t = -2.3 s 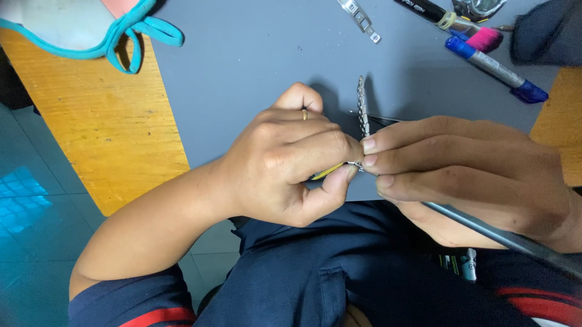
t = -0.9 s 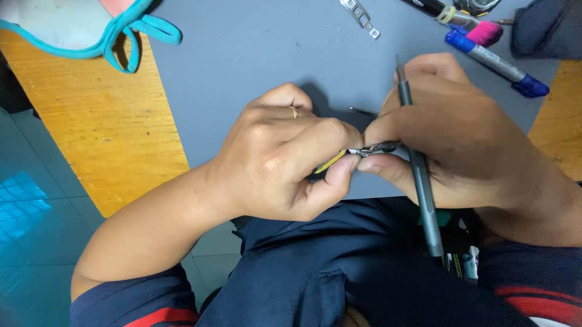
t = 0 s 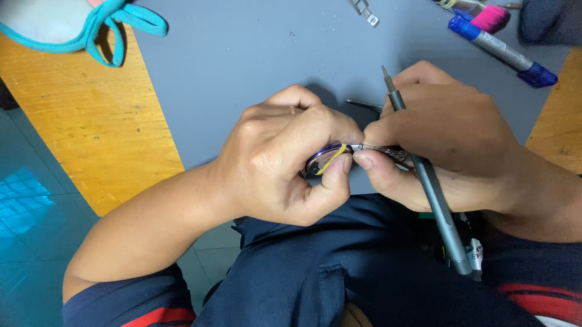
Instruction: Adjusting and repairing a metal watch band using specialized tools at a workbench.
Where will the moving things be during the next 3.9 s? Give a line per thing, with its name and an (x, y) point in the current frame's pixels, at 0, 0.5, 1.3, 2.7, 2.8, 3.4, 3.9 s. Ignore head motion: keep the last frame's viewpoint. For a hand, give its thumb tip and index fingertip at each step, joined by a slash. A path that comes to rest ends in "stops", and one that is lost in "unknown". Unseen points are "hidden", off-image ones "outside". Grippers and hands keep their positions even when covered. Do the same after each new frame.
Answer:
blue-rimmed wristwatch with metal band: (340, 153) (341, 158) (368, 152) (366, 144) (370, 144) (385, 155) (342, 146)
gray precision screwdriver: (426, 173) (429, 176) (417, 180) (425, 171) (424, 173) (414, 177) (412, 166)
left hand: (345, 151)/(354, 143) (344, 155)/(358, 153) (341, 157)/(345, 165) (346, 145)/(355, 148) (347, 145)/(359, 147) (335, 151)/(363, 147) (345, 145)/(341, 139)
right hand: (361, 157)/(372, 161) (361, 162)/(371, 165) (358, 166)/(358, 169) (365, 154)/(371, 155) (366, 157)/(370, 156) (361, 164)/(361, 163) (367, 163)/(368, 157)

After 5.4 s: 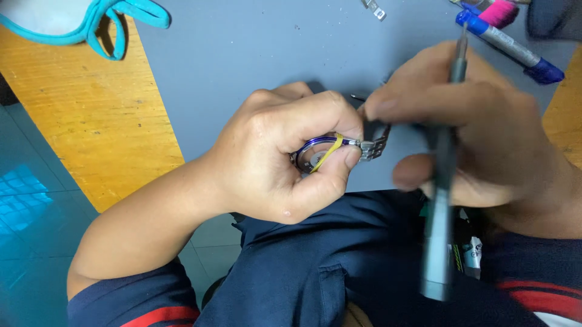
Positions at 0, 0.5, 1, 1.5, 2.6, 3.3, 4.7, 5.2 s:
blue-rimmed wristwatch with metal band: (331, 150) (329, 151) (326, 154) (330, 162) (327, 182) (328, 182) (327, 184) (325, 187)
gray precision screwdriver: (447, 163) (487, 190) (483, 193) (481, 201) (470, 223) (467, 231) (460, 233) (458, 234)
left hand: (352, 154)/(352, 153) (349, 157)/(352, 156) (349, 161)/(351, 160) (352, 169)/(353, 170) (352, 196)/(351, 196) (349, 192)/(351, 197) (346, 197)/(346, 200) (346, 201)/(345, 203)
right hand: (384, 178)/(390, 112) (415, 204)/(428, 167) (421, 217)/(418, 174) (418, 211)/(424, 184) (419, 240)/(418, 211) (403, 242)/(416, 211) (407, 258)/(422, 219) (422, 266)/(420, 220)

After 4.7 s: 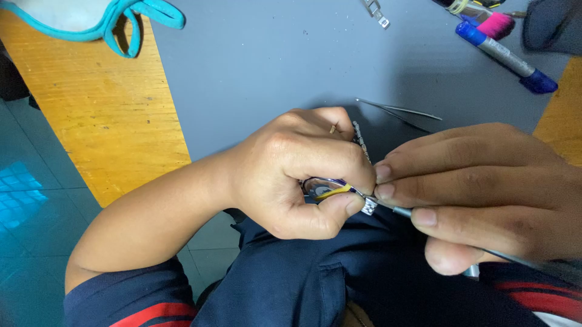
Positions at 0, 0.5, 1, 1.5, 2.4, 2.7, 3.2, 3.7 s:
blue-rimmed wristwatch with metal band: (336, 187) (335, 190) (334, 183) (332, 175) (335, 167) (333, 157) (334, 152) (336, 157)
gray precision screwdriver: (471, 240) (469, 241) (469, 232) (466, 237) (455, 152) (450, 145) (451, 134) (450, 134)
left hand: (356, 201)/(356, 204) (355, 205)/(355, 207) (351, 191)/(358, 194) (350, 180)/(361, 182) (361, 176)/(364, 180) (358, 165)/(364, 171) (349, 160)/(360, 168) (336, 153)/(358, 163)
right hand: (415, 263)/(432, 225) (431, 272)/(430, 226) (403, 233)/(424, 212) (391, 237)/(408, 204) (375, 187)/(376, 170) (377, 183)/(369, 166) (367, 170)/(377, 149) (368, 174)/(384, 148)

